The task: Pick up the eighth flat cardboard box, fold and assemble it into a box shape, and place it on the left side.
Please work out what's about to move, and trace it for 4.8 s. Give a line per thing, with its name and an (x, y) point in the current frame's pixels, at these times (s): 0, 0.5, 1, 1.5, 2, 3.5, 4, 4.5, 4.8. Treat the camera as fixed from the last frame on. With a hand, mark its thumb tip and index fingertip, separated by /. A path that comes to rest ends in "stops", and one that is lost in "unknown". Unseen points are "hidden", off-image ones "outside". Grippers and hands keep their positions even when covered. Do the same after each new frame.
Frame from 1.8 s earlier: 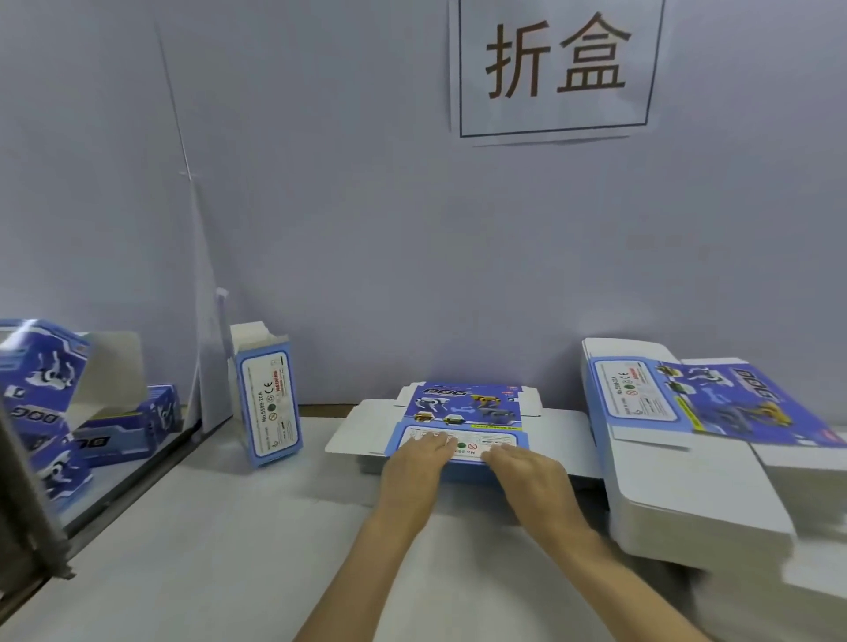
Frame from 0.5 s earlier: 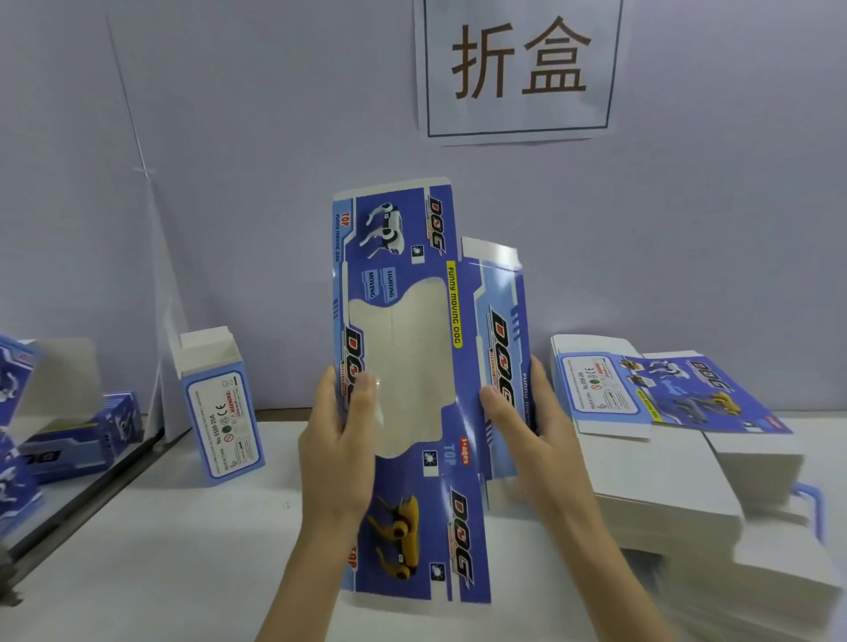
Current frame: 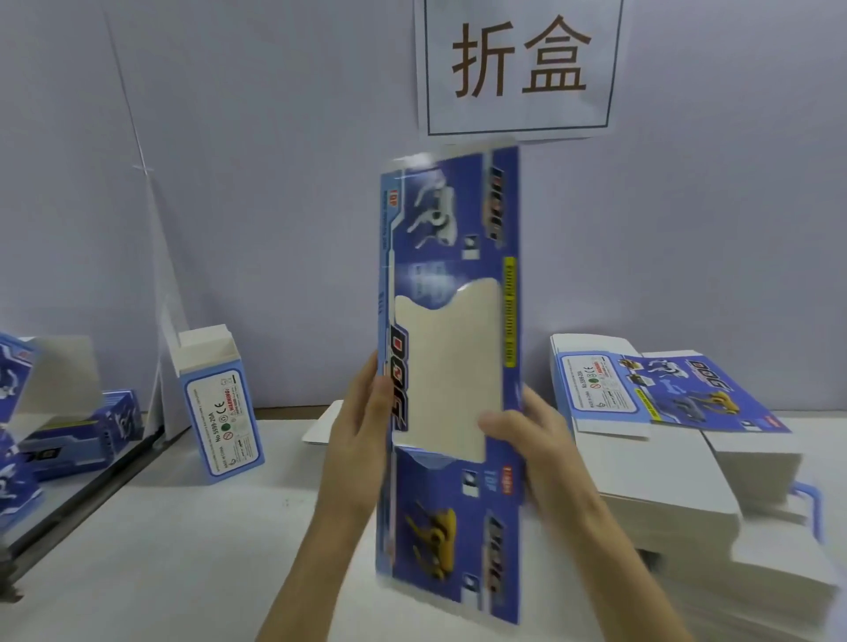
blue DOG toy box: (447, 377) (478, 412) (465, 422) (402, 385) (461, 429) (459, 455) (461, 469) (507, 444) (527, 446)
left hand: (396, 383)/(392, 347) (407, 416)/(399, 386) (397, 399)/(387, 386) (464, 413)/(431, 348) (388, 375)/(391, 359) (382, 371)/(399, 329) (373, 352)/(442, 365) (408, 390)/(440, 363) (453, 414)/(488, 358)
right hand: (472, 431)/(465, 395) (519, 414)/(508, 415) (509, 415)/(503, 415) (389, 507)/(431, 354) (489, 401)/(488, 378) (477, 443)/(514, 325) (550, 353)/(509, 384) (565, 358)/(561, 342) (601, 332)/(563, 313)

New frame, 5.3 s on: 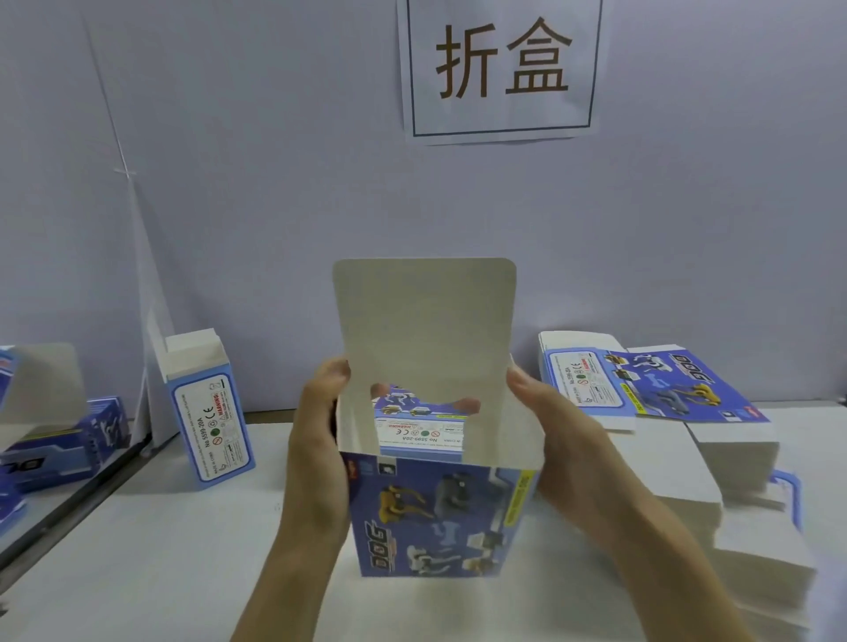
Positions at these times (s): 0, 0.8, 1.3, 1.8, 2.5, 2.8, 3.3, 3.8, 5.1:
blue DOG toy box: (434, 463) (458, 455) (467, 428) (473, 389) (448, 418) (442, 435) (452, 430) (451, 435) (440, 424)
left hand: (361, 369)/(393, 368) (399, 420)/(419, 373) (390, 423)/(421, 369) (555, 485)/(433, 304) (497, 493)/(420, 311) (493, 485)/(427, 324) (504, 512)/(475, 357) (506, 535)/(467, 390) (500, 489)/(459, 389)
right hand: (472, 373)/(443, 372) (495, 445)/(469, 374) (509, 441)/(477, 362) (534, 372)/(523, 367) (595, 334)/(612, 298) (589, 358)/(579, 317) (540, 376)/(521, 382) (526, 393)/(498, 350) (493, 406)/(466, 343)

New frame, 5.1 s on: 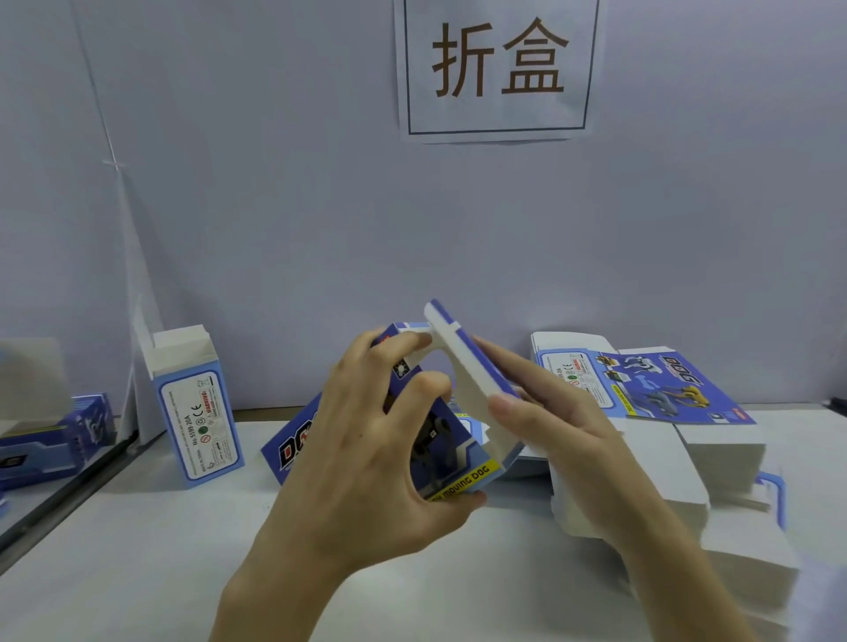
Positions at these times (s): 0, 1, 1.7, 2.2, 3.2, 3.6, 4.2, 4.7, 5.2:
blue DOG toy box: (430, 424) (424, 437) (453, 503) (454, 504) (376, 436) (419, 417) (465, 395) (471, 383) (475, 390)
left hand: (489, 490)/(450, 389) (504, 484)/(446, 329) (407, 392)/(397, 369) (387, 388)/(395, 362) (288, 373)/(318, 387) (320, 378)/(384, 378) (348, 364)/(366, 343) (377, 390)/(386, 368) (372, 393)/(385, 362)
right hand: (484, 406)/(458, 343) (469, 432)/(445, 352) (499, 386)/(490, 352) (502, 382)/(500, 359) (496, 396)/(464, 343) (462, 383)/(466, 373) (501, 374)/(497, 393) (549, 362)/(529, 358) (583, 346)/(571, 377)

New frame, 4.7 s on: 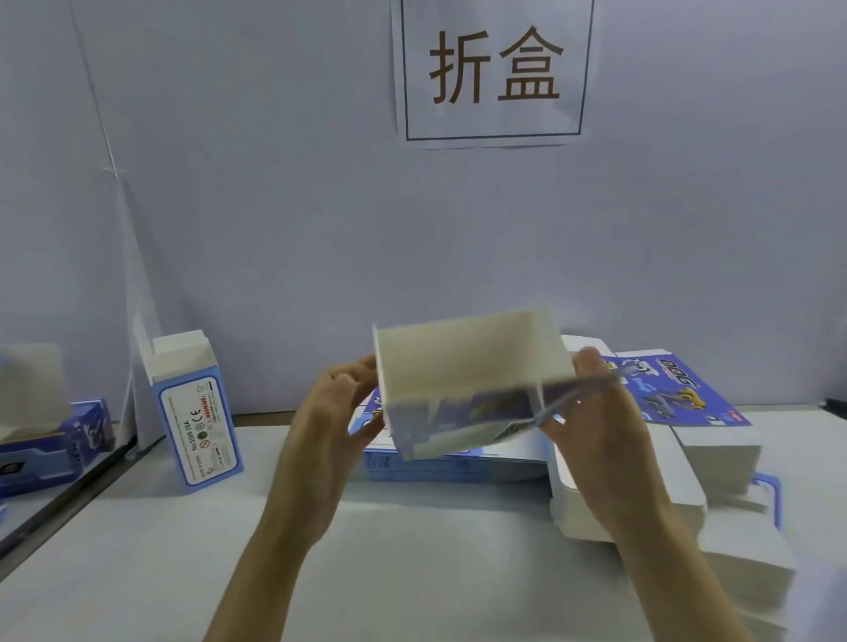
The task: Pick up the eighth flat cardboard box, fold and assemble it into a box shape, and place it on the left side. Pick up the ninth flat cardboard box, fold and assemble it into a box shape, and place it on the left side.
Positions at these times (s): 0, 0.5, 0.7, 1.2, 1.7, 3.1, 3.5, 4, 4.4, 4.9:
blue DOG toy box: (470, 387) (473, 393) (473, 393) (477, 387) (425, 357) (381, 479) (304, 452) outside (41, 313) (41, 313)
blue DOG toy box: (195, 420) (195, 420) (195, 420) (195, 420) (195, 420) (195, 420) (195, 420) (195, 420) (160, 417) (54, 321)
left hand: (377, 394)/(385, 372) (372, 398)/(385, 367) (372, 401)/(388, 378) (364, 357)/(459, 390) (395, 413)/(411, 384) (313, 544)/(316, 442) (253, 499)/(243, 480) outside (155, 439)/(123, 380) (5, 303)/(9, 327)
right hand: (547, 365)/(527, 362) (580, 350)/(568, 380) (583, 340)/(547, 353) (583, 370)/(545, 398) (469, 470)/(471, 439) (496, 313)/(493, 321) (430, 489)/(427, 430) (399, 488)/(420, 412) (419, 505)/(422, 430) (409, 507)/(420, 428)

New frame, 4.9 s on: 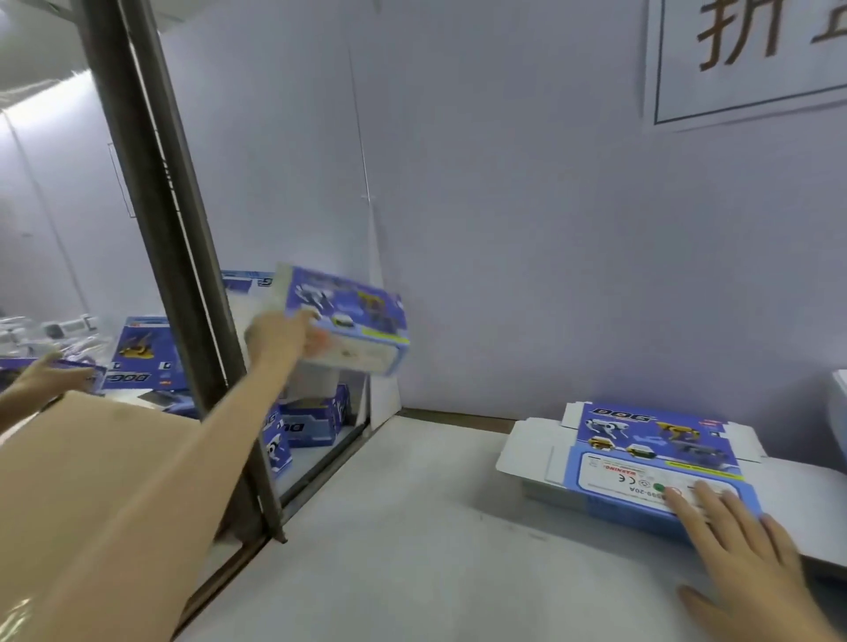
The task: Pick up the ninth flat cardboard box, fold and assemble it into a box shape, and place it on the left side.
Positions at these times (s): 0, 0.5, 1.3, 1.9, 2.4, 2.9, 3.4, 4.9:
blue DOG toy box: (341, 322) (157, 295) hidden hidden hidden hidden hidden hidden
blue DOG toy box: (658, 457) (658, 457) (677, 479) (767, 413) outside outside outside outside
left hand: (312, 306)/(311, 324) (490, 416)/(486, 382) (616, 489)/(644, 455) (560, 388)/(569, 381) (646, 406)/(616, 362) (701, 423)/(667, 384) (786, 450)/(677, 388) outside/(756, 363)
right hand: (649, 564)/(664, 470) (690, 528)/(671, 461) (717, 513)/(695, 472) outside outside outside outside (783, 500)/(767, 409)

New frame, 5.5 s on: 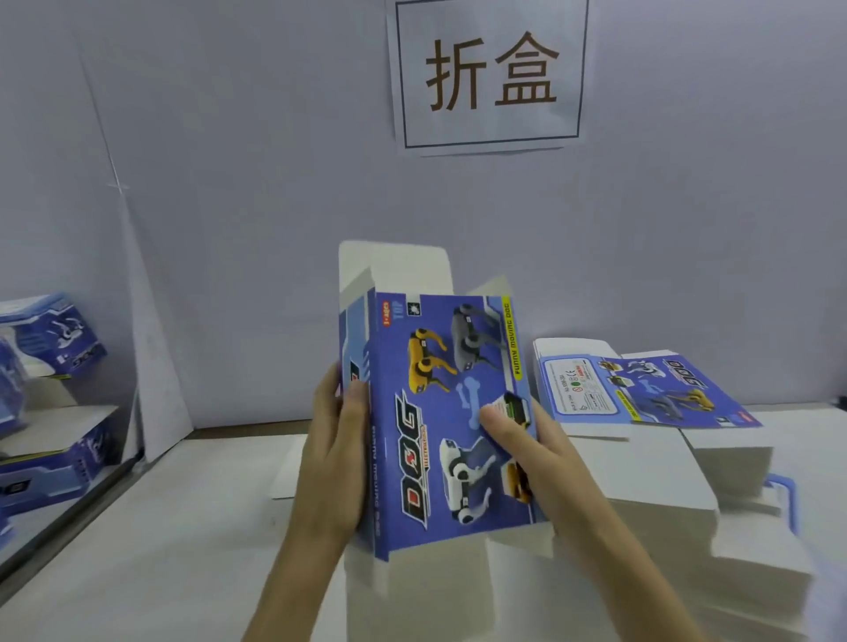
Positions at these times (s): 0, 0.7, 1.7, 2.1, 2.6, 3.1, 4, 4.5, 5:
blue DOG toy box: (439, 417) (464, 434) (466, 484) (466, 484) (467, 483) (452, 462) (441, 448) (443, 446) (431, 451)
left hand: (369, 383)/(380, 360) (445, 475)/(412, 393) (442, 465)/(416, 388) (439, 462)/(414, 382) (438, 458)/(415, 389) (434, 434)/(406, 349) (509, 473)/(407, 407) (511, 463)/(419, 407) (481, 476)/(398, 411)
right hand: (474, 413)/(469, 405) (499, 462)/(494, 382) (498, 441)/(502, 383) (501, 443)/(503, 374) (496, 438)/(502, 381) (480, 429)/(499, 366) (453, 476)/(466, 395) (464, 465)/(477, 401) (471, 488)/(525, 310)

